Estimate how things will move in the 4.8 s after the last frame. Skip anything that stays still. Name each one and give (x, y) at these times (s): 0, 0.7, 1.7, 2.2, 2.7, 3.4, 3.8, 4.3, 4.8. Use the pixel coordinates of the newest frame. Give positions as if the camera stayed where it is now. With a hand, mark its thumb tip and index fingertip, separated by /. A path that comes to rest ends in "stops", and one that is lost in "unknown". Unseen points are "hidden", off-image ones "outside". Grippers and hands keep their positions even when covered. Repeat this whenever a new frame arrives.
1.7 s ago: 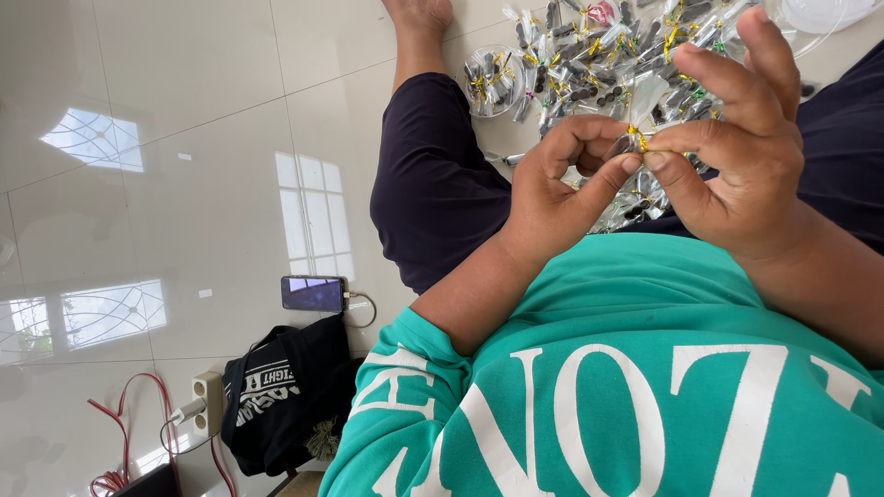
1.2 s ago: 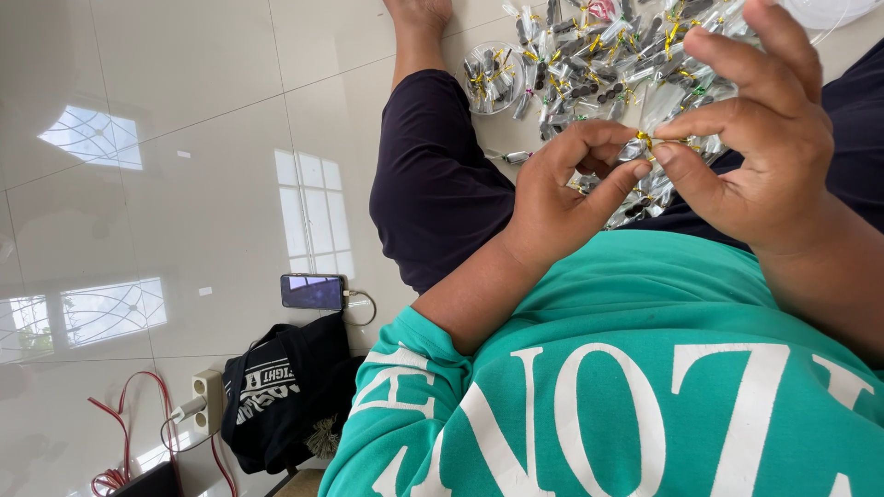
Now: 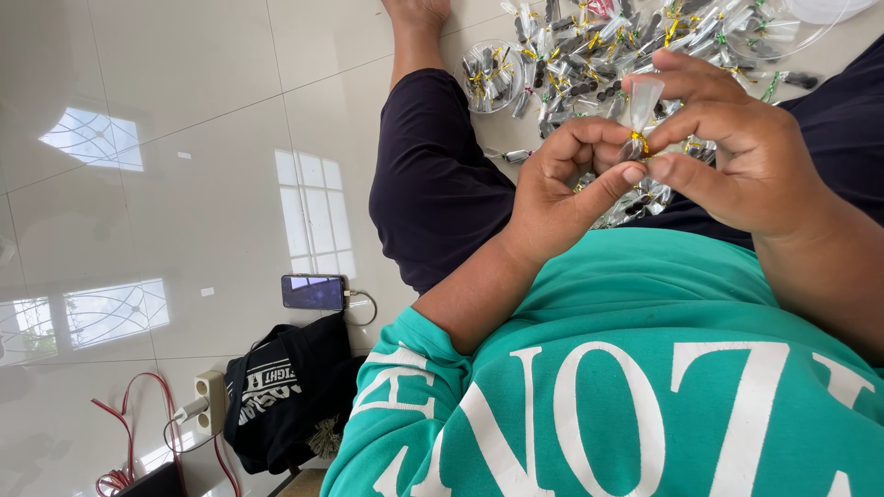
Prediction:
clear candy packet with gold twist tie: (637, 138) (634, 140) (649, 164) (633, 150) (634, 142) (632, 141) (642, 150) (625, 145) (630, 151)
left hand: (635, 173)/(628, 140) (633, 172)/(623, 141) (637, 184)/(637, 162) (629, 168)/(621, 148) (618, 168)/(629, 146) (617, 169)/(625, 140) (627, 178)/(632, 148) (620, 164)/(614, 140) (628, 168)/(621, 150)
right hand: (649, 161)/(649, 149) (666, 150)/(665, 130) (668, 161)/(663, 163) (646, 154)/(647, 140) (647, 135)/(650, 135) (648, 142)/(653, 110) (657, 134)/(659, 136) (670, 114)/(678, 108) (639, 151)/(641, 143)

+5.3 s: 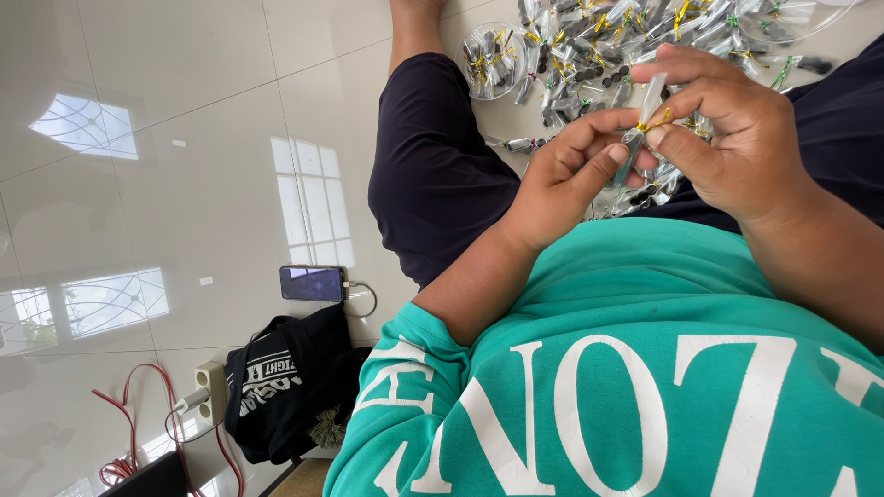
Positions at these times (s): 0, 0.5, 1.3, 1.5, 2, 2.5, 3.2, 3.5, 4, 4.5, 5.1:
clear candy packet with gold twist tie: (641, 130) (640, 132) (637, 134) (637, 134) (635, 133) (625, 127) (635, 146) (620, 129) (622, 131) (627, 137) (619, 141)
left hand: (622, 152)/(642, 117) (619, 147)/(644, 123) (627, 157)/(634, 124) (628, 157)/(635, 123) (623, 153)/(636, 137) (621, 154)/(619, 126) (633, 167)/(635, 156) (611, 152)/(615, 123) (608, 151)/(623, 131) (609, 144)/(626, 135) (608, 144)/(626, 142)
right hand: (655, 120)/(657, 129) (651, 124)/(658, 130) (658, 126)/(646, 121) (654, 123)/(644, 127) (657, 132)/(651, 126) (650, 127)/(656, 110) (649, 127)/(645, 127) (667, 113)/(666, 95) (639, 128)/(643, 119) (633, 138)/(641, 138) (636, 141)/(638, 142)

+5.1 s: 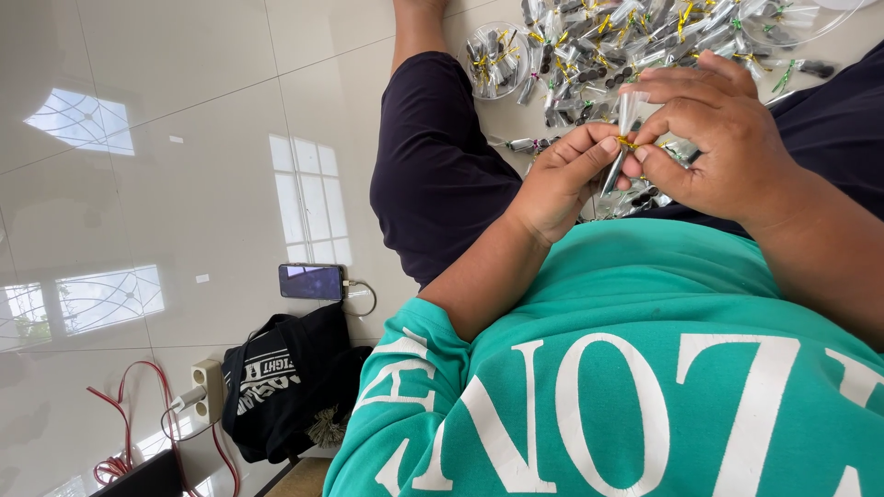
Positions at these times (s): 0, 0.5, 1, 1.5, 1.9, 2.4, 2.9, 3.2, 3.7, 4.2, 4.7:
clear candy packet with gold twist tie: (623, 142) (615, 144) (591, 138) (605, 142) (613, 148) (615, 146) (621, 144) (620, 145) (621, 147) (617, 138) (611, 129)
left hand: (612, 145)/(630, 144) (619, 148)/(617, 152) (587, 128)/(596, 133) (604, 137)/(611, 141) (609, 142)/(622, 142) (612, 143)/(619, 152) (618, 155)/(623, 149) (619, 156)/(624, 148) (621, 155)/(618, 139) (599, 147)/(615, 136) (612, 142)/(603, 114)
right hand: (640, 142)/(642, 143) (630, 149)/(640, 153) (649, 130)/(653, 124) (621, 166)/(635, 141) (627, 156)/(630, 144) (616, 141)/(626, 143) (627, 139)/(637, 135) (624, 135)/(629, 137) (636, 136)/(633, 139) (625, 133)/(624, 140) (619, 135)/(625, 139)

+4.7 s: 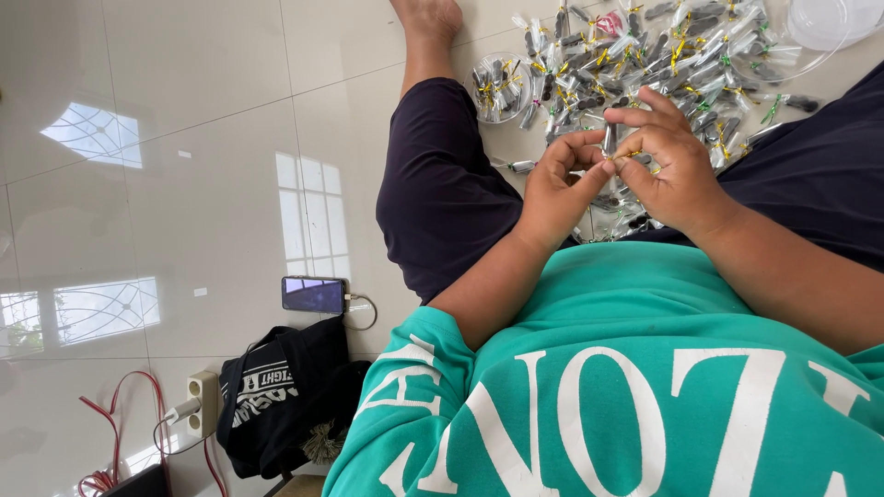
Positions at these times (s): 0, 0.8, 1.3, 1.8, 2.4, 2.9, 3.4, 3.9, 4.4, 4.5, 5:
clear candy packet with gold twist tie: (609, 152) (621, 150) (605, 174) (599, 180) (591, 168) (580, 167) (576, 164) (604, 173) (614, 176) (618, 177) (613, 158)
left hand: (610, 164)/(601, 138) (617, 171)/(599, 134) (587, 159)/(597, 179) (598, 186)/(596, 177) (592, 172)/(596, 173) (578, 166)/(581, 169) (570, 165)/(572, 166) (602, 172)/(603, 173) (615, 176)/(620, 176) (619, 178)/(622, 176) (626, 163)/(628, 165)
right hand: (617, 158)/(622, 162) (623, 155)/(632, 166) (611, 168)/(618, 171) (605, 175)/(610, 176) (608, 161)/(611, 157) (591, 178)/(593, 178) (592, 185)/(589, 185) (611, 166)/(616, 160) (620, 161)/(627, 153) (621, 163)/(624, 141) (615, 133)/(615, 136)

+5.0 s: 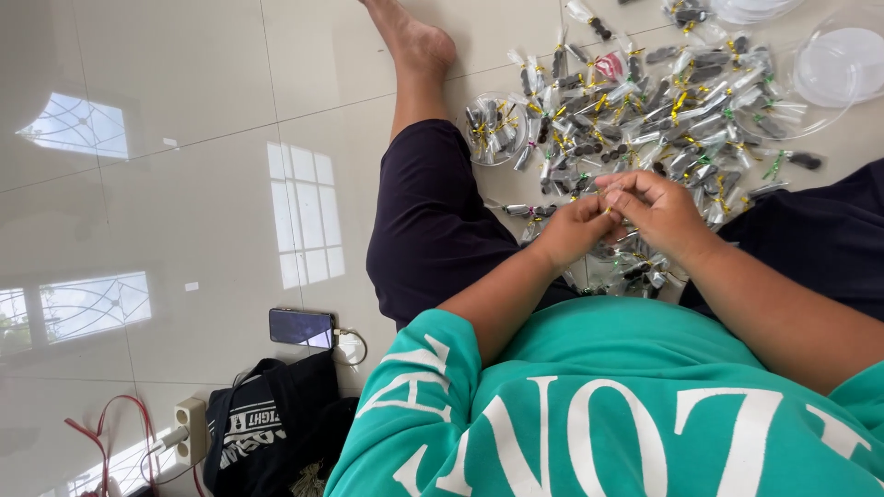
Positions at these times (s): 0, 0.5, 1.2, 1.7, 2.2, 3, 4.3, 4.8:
clear candy packet with gold twist tie: (606, 213) (490, 130) stops
round clear plastic container: (820, 76) (820, 76) (820, 76) (820, 76) (820, 76) (820, 76) (840, 75) (830, 74)
clear candy packet with green twist tie: (794, 157) (794, 157) (794, 157) (794, 157) (794, 157) (791, 159) (755, 123) (755, 123)
left hand: (619, 214)/(621, 216) (493, 132)/(498, 129) (491, 139)/(472, 126) (530, 167)/(530, 156) (596, 288)/(593, 284) (585, 245)/(585, 239) (578, 243)/(578, 232) (578, 241)/(579, 230)
right hand: (608, 194)/(608, 196) (607, 193)/(600, 194) (615, 244)/(602, 243) (620, 237)/(607, 220) (629, 292)/(630, 291) (776, 180)/(795, 151) (851, 115)/(855, 108) (771, 119)/(767, 110)

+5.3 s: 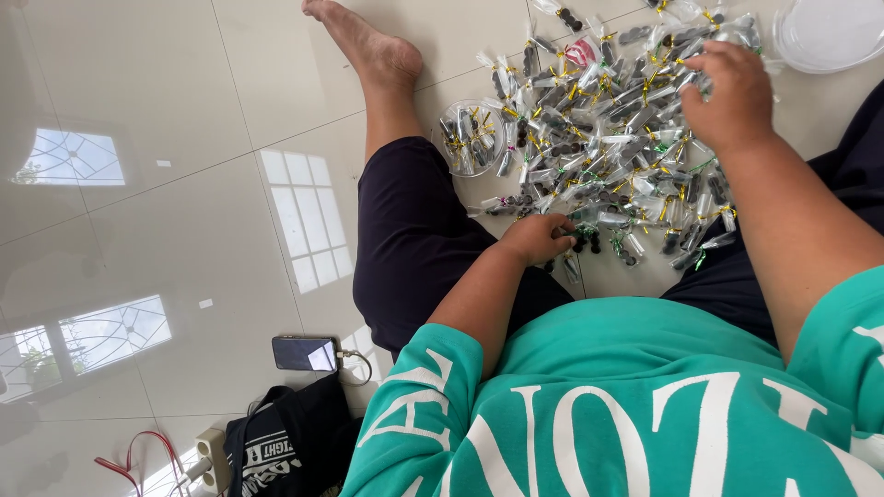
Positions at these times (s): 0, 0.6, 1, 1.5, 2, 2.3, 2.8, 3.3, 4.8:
clear candy packet with gold twist tie: hidden (639, 112) (606, 159) (583, 184) (574, 183) (571, 186) (565, 186) (565, 182) (552, 189)
left hand: (573, 240)/(571, 230) (577, 238)/(576, 227) (580, 203)/(573, 164) (583, 199)/(580, 182) (571, 199)/(574, 174) (570, 197)/(572, 176) (566, 197)/(568, 177) (570, 195)/(572, 179) (554, 183)/(557, 188)
right hand: (688, 84)/(688, 63) (638, 123)/(636, 121) (609, 144)/(609, 142) (585, 162)/(589, 159) (586, 168)/(586, 168) (584, 173)/(580, 170) (578, 189)/(572, 174) (578, 192)/(579, 185) (575, 192)/(563, 179)

